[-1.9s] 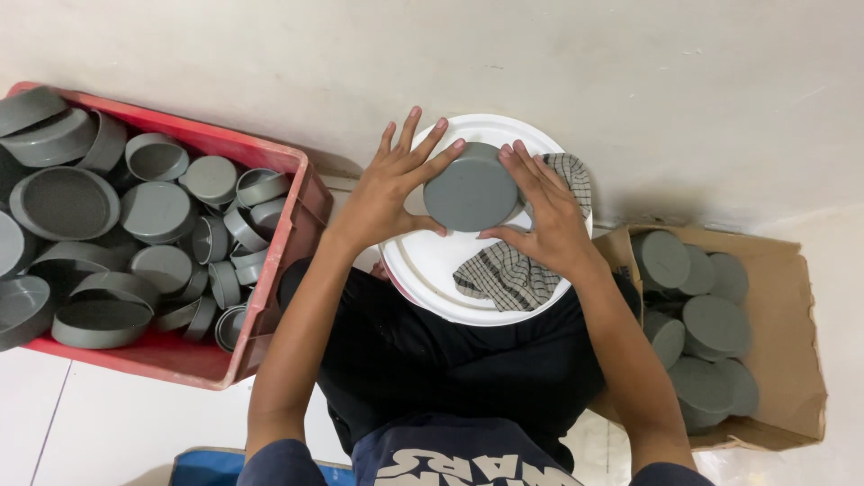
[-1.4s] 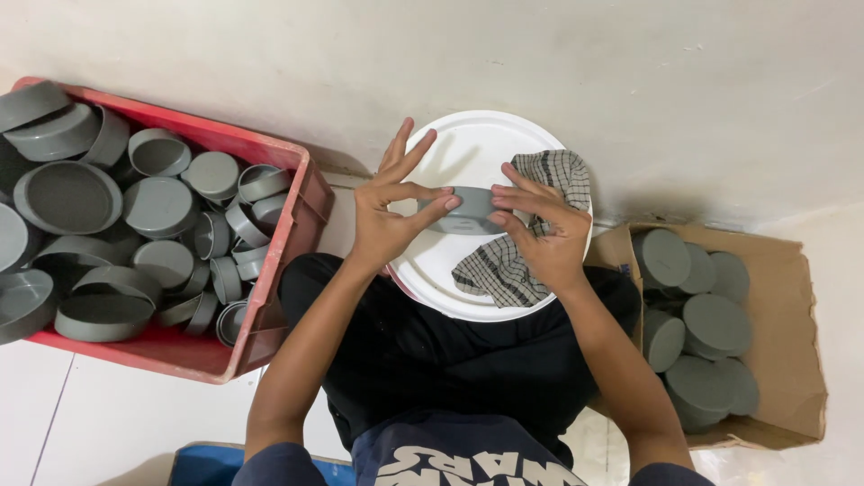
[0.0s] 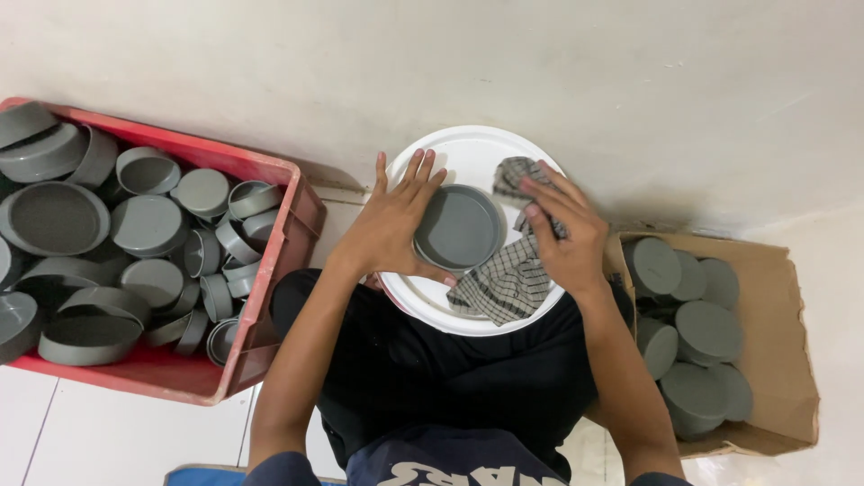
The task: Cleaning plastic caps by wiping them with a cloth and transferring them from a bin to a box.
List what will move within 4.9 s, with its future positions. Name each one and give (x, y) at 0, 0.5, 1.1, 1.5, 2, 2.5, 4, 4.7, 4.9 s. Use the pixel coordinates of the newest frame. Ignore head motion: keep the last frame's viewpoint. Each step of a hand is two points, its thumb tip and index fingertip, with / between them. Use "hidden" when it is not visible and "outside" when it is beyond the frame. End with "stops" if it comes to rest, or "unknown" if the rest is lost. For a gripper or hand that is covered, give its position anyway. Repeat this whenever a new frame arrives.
gray checkered cloth: (517, 250) (490, 257) (482, 260) (482, 263) (484, 267) (480, 261) (489, 270) (487, 261) (481, 265)
left hand: (455, 289)/(446, 174) (453, 282)/(455, 174) (450, 275)/(453, 172) (452, 279)/(453, 173) (456, 276)/(456, 172) (460, 273)/(452, 167) (452, 275)/(457, 167) (458, 270)/(453, 169) (461, 275)/(455, 170)
right hand: (528, 203)/(518, 186) (434, 309)/(438, 234) (417, 282)/(438, 240) (418, 282)/(443, 247) (454, 289)/(470, 264) (448, 273)/(469, 227) (431, 273)/(440, 234) (439, 254)/(462, 210) (444, 282)/(471, 242)

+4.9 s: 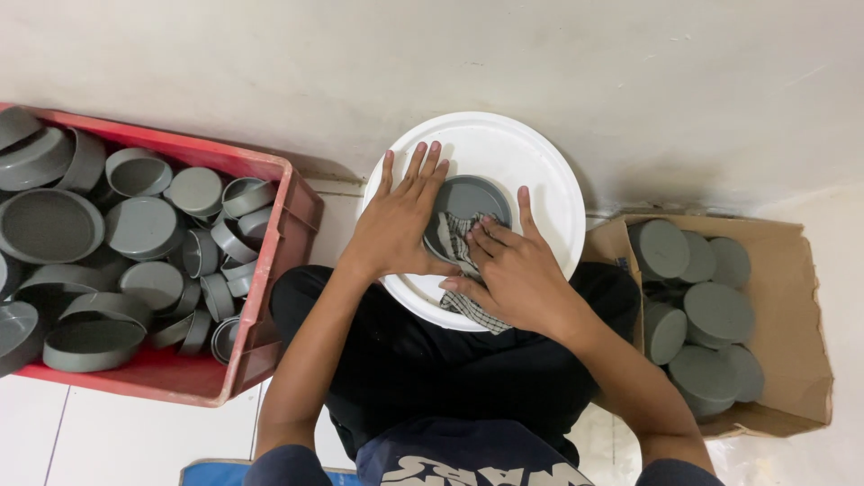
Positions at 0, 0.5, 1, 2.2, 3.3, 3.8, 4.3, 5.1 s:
right hand: (441, 283)/(468, 240) (440, 285)/(469, 237) (440, 271)/(472, 226) (436, 289)/(459, 241) (431, 283)/(453, 240) (443, 274)/(460, 239) (441, 268)/(469, 228) (416, 269)/(436, 234)

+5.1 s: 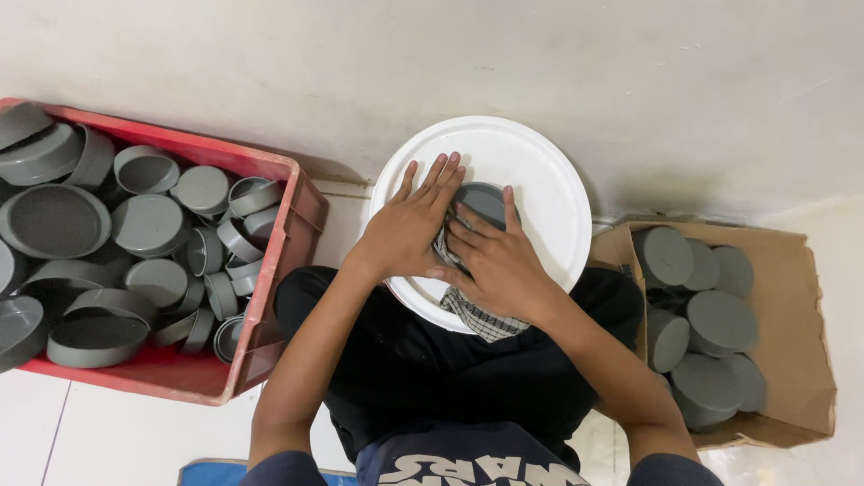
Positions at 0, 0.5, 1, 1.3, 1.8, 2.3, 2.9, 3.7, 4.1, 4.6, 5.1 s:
gray round plastic cap: (477, 221) (478, 220) (477, 218) (478, 219) (475, 220) (475, 221) (474, 221) (476, 195) (480, 206) (478, 210) (470, 217)
gray checkered cloth: (479, 279) (480, 276) (479, 278) (480, 274) (539, 256) (530, 268) stops
left hand: (460, 286)/(461, 172) (457, 284)/(464, 168) (455, 274)/(462, 165) (460, 276)/(460, 166) (470, 274)/(457, 162) (476, 282)/(454, 157) (455, 276)/(450, 166) (454, 263)/(455, 153) (458, 183)/(460, 166) (448, 196)/(437, 212) (444, 254)/(439, 184)
right hand: (425, 272)/(445, 237) (437, 280)/(449, 241) (434, 288)/(450, 239) (447, 276)/(481, 221) (548, 203)/(567, 167) (475, 294)/(523, 174) (490, 278)/(505, 176) (511, 219)/(501, 176) (514, 196)/(513, 184) (517, 209)/(520, 246) (488, 264)/(508, 196)

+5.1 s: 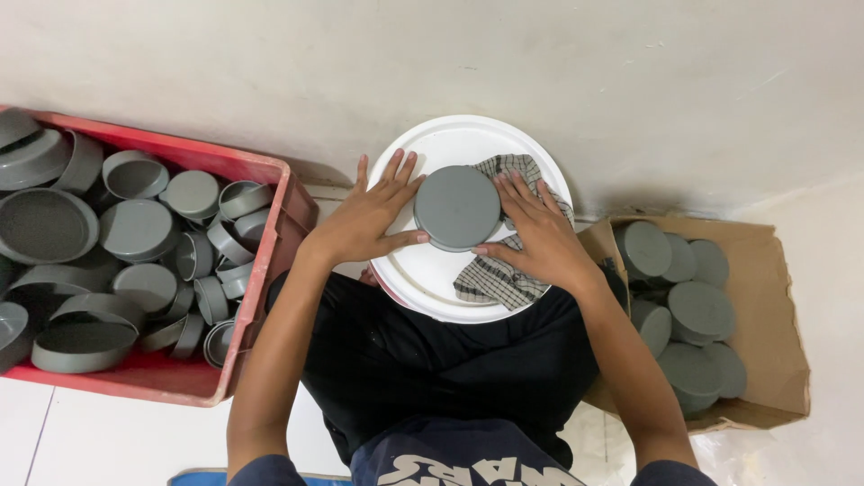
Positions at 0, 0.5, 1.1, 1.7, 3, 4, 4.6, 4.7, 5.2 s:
gray round plastic cap: (458, 207) (469, 209) stops
gray checkered cloth: (514, 238) (535, 217) (514, 199) (484, 215) (507, 200) (503, 214) (522, 206) (518, 208) (513, 204)
left hand: (433, 243)/(427, 177) (468, 264)/(461, 166) (475, 268)/(467, 164) (441, 222)/(461, 157) (472, 269)/(465, 160) (464, 266)/(461, 163) stops
right hand: (476, 251)/(493, 187) (547, 184)/(551, 173) (469, 234)/(466, 194) (445, 293)/(435, 235) (466, 241)/(474, 175) (471, 267)/(464, 200) (486, 259)/(491, 192) (473, 275)/(486, 199) (471, 250)/(482, 186)

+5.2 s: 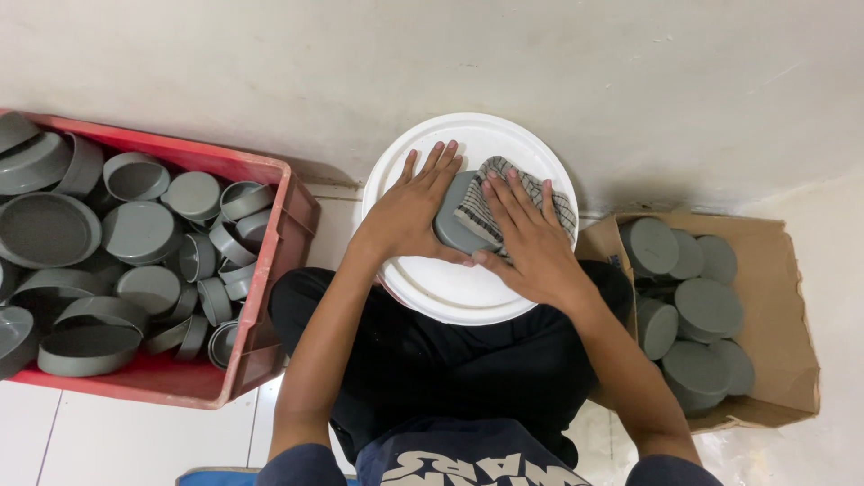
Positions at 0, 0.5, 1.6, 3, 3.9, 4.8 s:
gray checkered cloth: (514, 213) (503, 208) (493, 214) (519, 236) (495, 252) (504, 236)
left hand: (469, 267)/(463, 162) (470, 267)/(464, 161) (455, 259)/(454, 159) (472, 267)/(467, 159) (445, 252)/(462, 158) (471, 269)/(466, 159)
right hand: (473, 254)/(484, 189) (458, 250)/(471, 186) (433, 272)/(441, 199) (497, 253)/(495, 207) (462, 298)/(450, 245) (473, 254)/(491, 194)

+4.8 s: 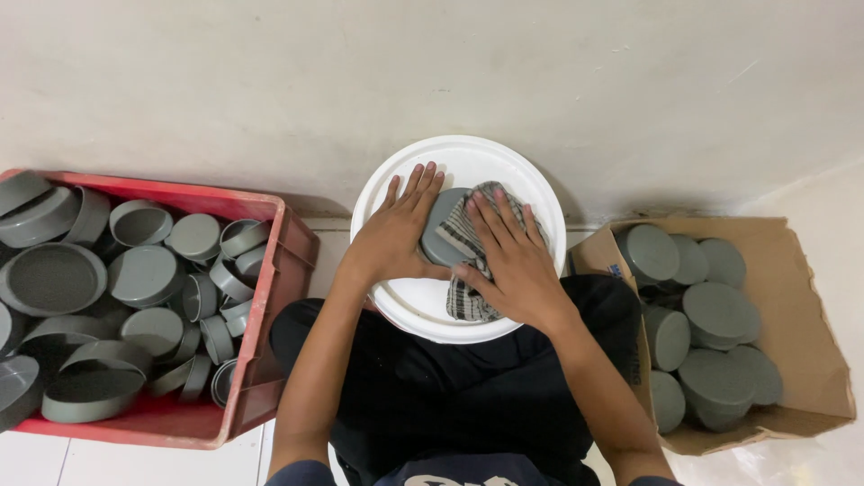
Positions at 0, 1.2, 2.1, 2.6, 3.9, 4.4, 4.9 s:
gray round plastic cap: (459, 228) (454, 228) (439, 235) (432, 239) (763, 298) (796, 292) (745, 252)
gray checkered cloth: (489, 250) (479, 247) (525, 207) stops
left hand: (456, 284)/(443, 177) (447, 281)/(439, 178) (437, 291)/(423, 188) (426, 296)/(402, 192) (708, 348)/(740, 223) (750, 326)/(784, 239) (711, 280)/(733, 210)
right hand: (453, 268)/(467, 207) (434, 281)/(434, 215) (441, 273)/(429, 245) (441, 294)/(464, 199) (756, 365)/(862, 272) (780, 340)/outside (740, 288)/(783, 246)

